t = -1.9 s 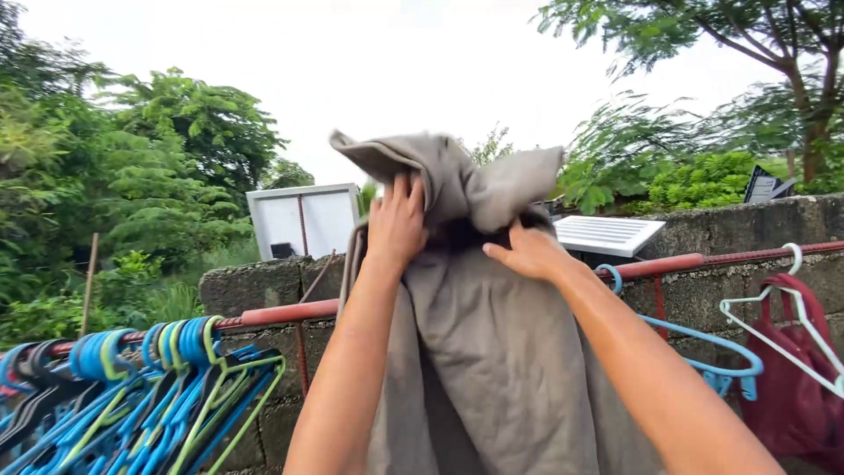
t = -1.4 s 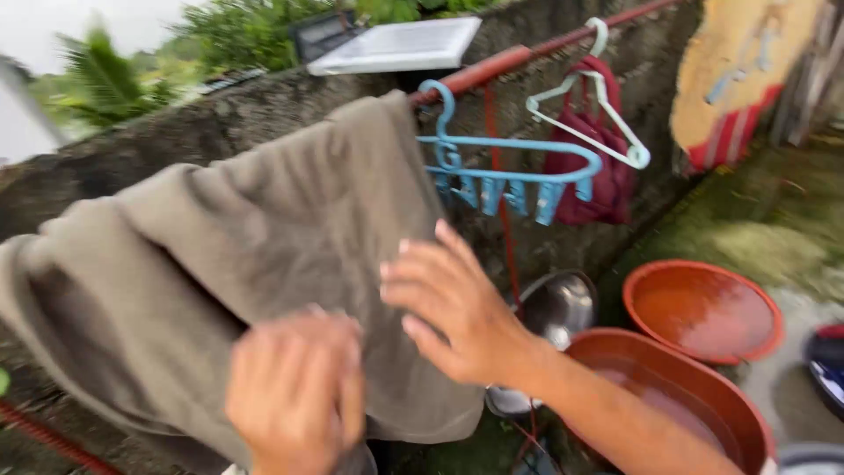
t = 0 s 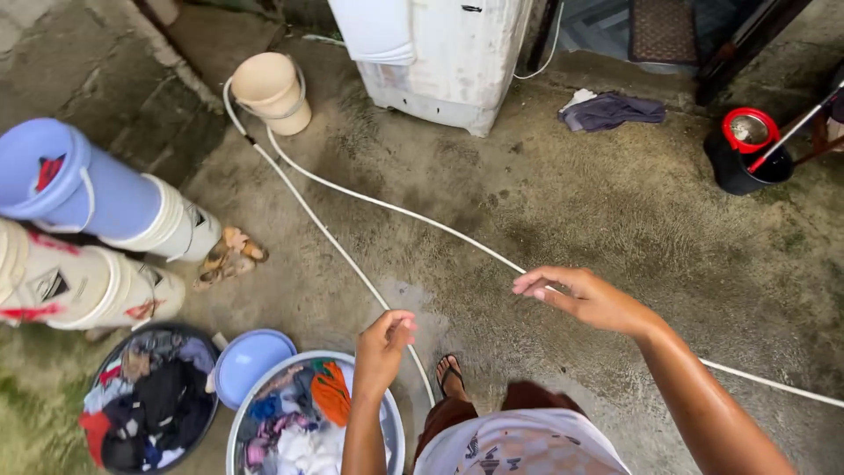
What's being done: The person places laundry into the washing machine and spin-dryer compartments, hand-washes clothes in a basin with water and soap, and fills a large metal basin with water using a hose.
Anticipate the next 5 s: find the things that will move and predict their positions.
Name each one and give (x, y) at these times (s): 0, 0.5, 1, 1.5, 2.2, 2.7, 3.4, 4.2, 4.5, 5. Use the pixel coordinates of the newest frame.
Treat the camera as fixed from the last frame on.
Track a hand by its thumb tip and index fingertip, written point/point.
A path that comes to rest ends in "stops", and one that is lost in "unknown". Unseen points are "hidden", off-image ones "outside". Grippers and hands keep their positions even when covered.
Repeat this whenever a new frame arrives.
brown camouflage cloth: hidden hidden outside (453, 29) outside outside (388, 17) stops
dark green and black clothes: hidden hidden hidden hidden hidden outside (482, 102) outside (367, 3) (367, 3)
dark navy clothes bundle: hidden hidden hidden hidden hidden hidden hidden (450, 68) (450, 68) (468, 91)
left hand: (410, 320)/(415, 314) (410, 148)/(412, 143) (402, 26)/(402, 20) (448, 52)/(461, 40) outside outside outside outside outside outside
right hand: (535, 298)/(516, 288) (509, 142)/(496, 136) (465, 21)/(459, 17) (482, 26)/(477, 23) (435, 19)/(438, 12) outside/(422, 9) (457, 115)/(451, 107) outside (453, 101)/(442, 92) (441, 127)/(437, 124)

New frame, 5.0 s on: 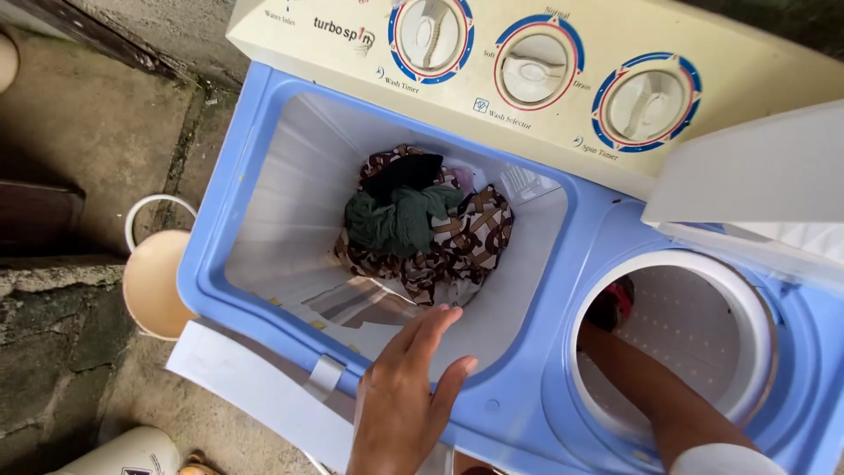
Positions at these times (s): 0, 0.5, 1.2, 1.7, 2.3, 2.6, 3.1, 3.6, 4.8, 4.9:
dark navy clothes bundle: (609, 303) (750, 434) (404, 223) (404, 223) (404, 223) (404, 223) hidden hidden hidden hidden
pink, black and brown clothes bundle: hidden hidden (605, 280) (621, 310) (452, 212) (403, 249) (403, 249) hidden hidden hidden
left hand: (470, 358)/(451, 309) (695, 418)/(770, 427) (469, 348)/(445, 273) (425, 402)/(404, 328) outside outside outside outside outside outside
right hand: (545, 347)/(529, 316) outside/(678, 348) (560, 320)/(543, 290) (583, 312)/(577, 292) (561, 371)/(572, 257) outside/(434, 430) outside outside outside outside

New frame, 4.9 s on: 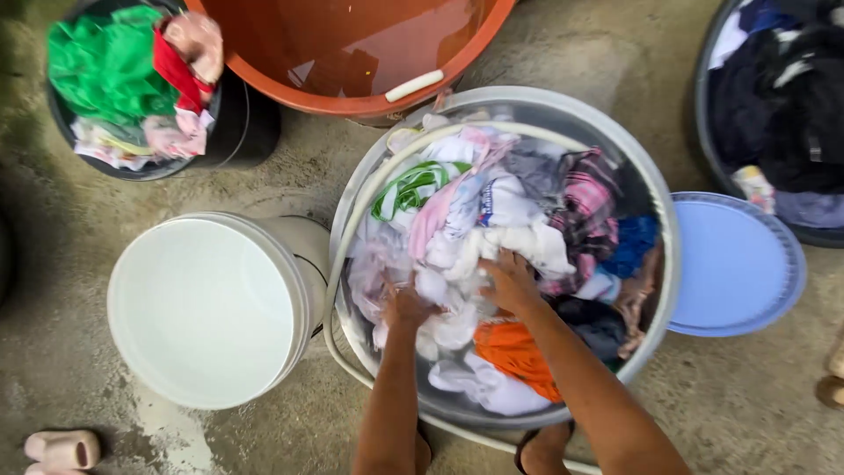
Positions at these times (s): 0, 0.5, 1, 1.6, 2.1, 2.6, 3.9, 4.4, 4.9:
white and pastel clothes bundle: (393, 280) (420, 264) outside (462, 342) (445, 295) (456, 373) hidden hidden outside
white garment: (501, 253) (485, 267) outside (528, 329) (511, 276) (568, 399) hidden hidden outside
left hand: (442, 312)/(411, 276) (428, 294)/(403, 273) outside/(452, 474) (476, 384)/(451, 348) (472, 283)/(460, 263) (466, 411)/(437, 374) unknown
right hand: (485, 296)/(480, 269) (484, 308)/(494, 282) outside (538, 372)/(546, 340) (503, 272)/(501, 240) (575, 443)/(589, 401) unknown

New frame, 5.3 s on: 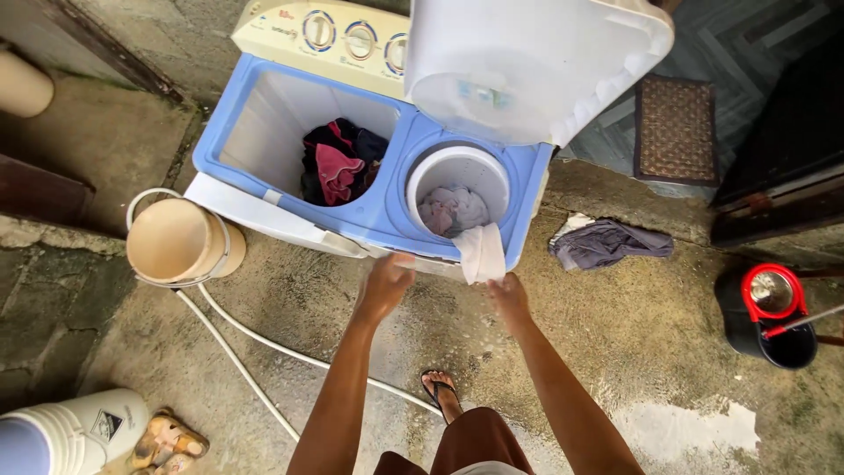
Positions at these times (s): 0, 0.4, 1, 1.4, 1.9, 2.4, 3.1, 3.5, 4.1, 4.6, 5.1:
white garment: (480, 252) (482, 203) hidden hidden hidden hidden hidden hidden hidden hidden hidden
left hand: (412, 271)/(409, 258) (350, 363)/(352, 354) outside outside outside outside outside outside outside outside outside
right hand: (486, 279)/(493, 274) (505, 190)/(505, 193) (347, 421)/(339, 417) outside outside outside outside outside outside outside outside

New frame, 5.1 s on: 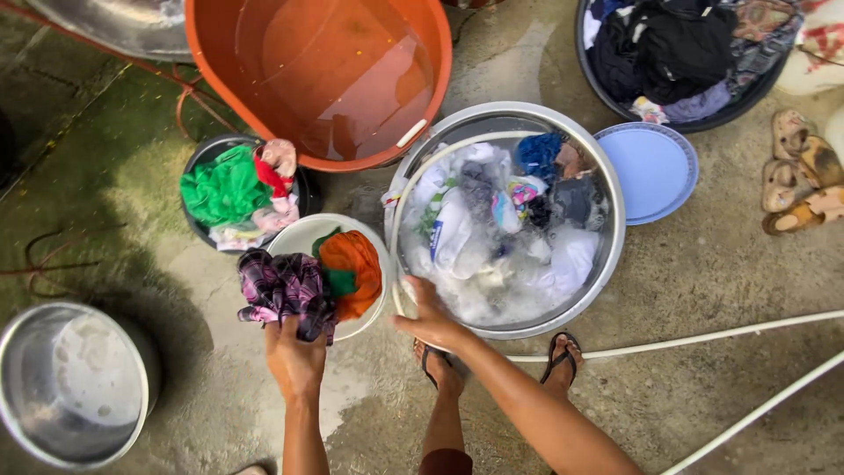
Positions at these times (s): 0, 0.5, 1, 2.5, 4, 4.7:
pink and black plaid garment: (283, 290) (328, 145) (328, 145) hidden hidden hidden
blue, tan and grey clothes bundle: (547, 172) (547, 172) (520, 151) (330, 356) (248, 297) (248, 297)
black garment: (538, 211) (538, 211) (538, 211) (538, 211) (218, 332) (257, 342)
small blue-white patterned garment: hidden (504, 217) (504, 217) (504, 217) (384, 322) (245, 334)
white water hose: (397, 297) (397, 297) (397, 297) (397, 297) (397, 297) (285, 323)
left hand: (322, 328)/(303, 316) (472, 189)/(467, 138) (465, 206)/(466, 189) (337, 420)/(312, 410) (211, 364)/(191, 355) (305, 288)/(292, 268)
right hand: (394, 321)/(409, 274) (534, 187)/(518, 158) (535, 174)/(529, 156) (330, 471)/(317, 427) (379, 357)/(379, 330) (404, 372)/(403, 336)

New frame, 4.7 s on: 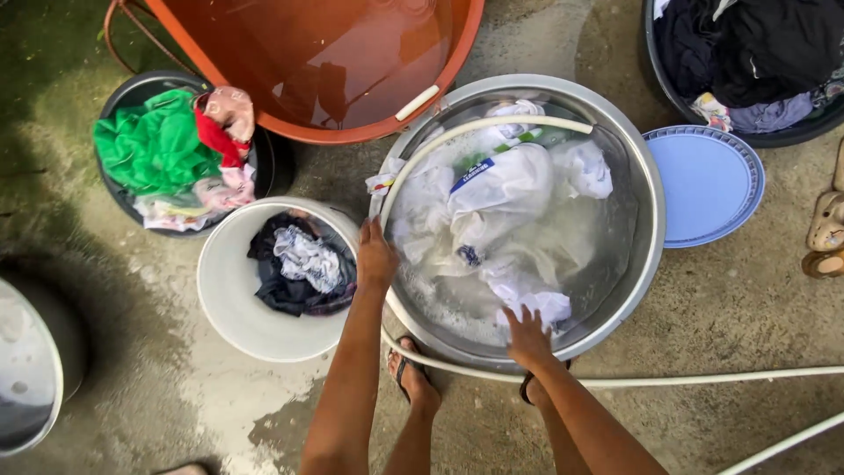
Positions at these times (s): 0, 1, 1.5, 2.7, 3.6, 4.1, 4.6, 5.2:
white water hose: (380, 284) (352, 407) (271, 372) (225, 296) stops
white garment with blue print: (498, 191) (498, 191) (498, 191) (498, 191) (412, 239) (421, 303) (612, 282) outside
pale lavender-white garment: (530, 298) (530, 298) (530, 298) (530, 298) (500, 281) (565, 345) (762, 473) outside
left hand: (389, 243)/(373, 217) outside (309, 447)/(292, 422) (420, 279)/(430, 229) (446, 280)/(427, 268) (512, 458)/(503, 389) outside unknown
right hand: (503, 345)/(500, 305) (408, 284)/(378, 259) (316, 343)/(321, 356) (532, 345)/(504, 302) (546, 309)/(539, 283) (688, 468)/(706, 433) outside unknown

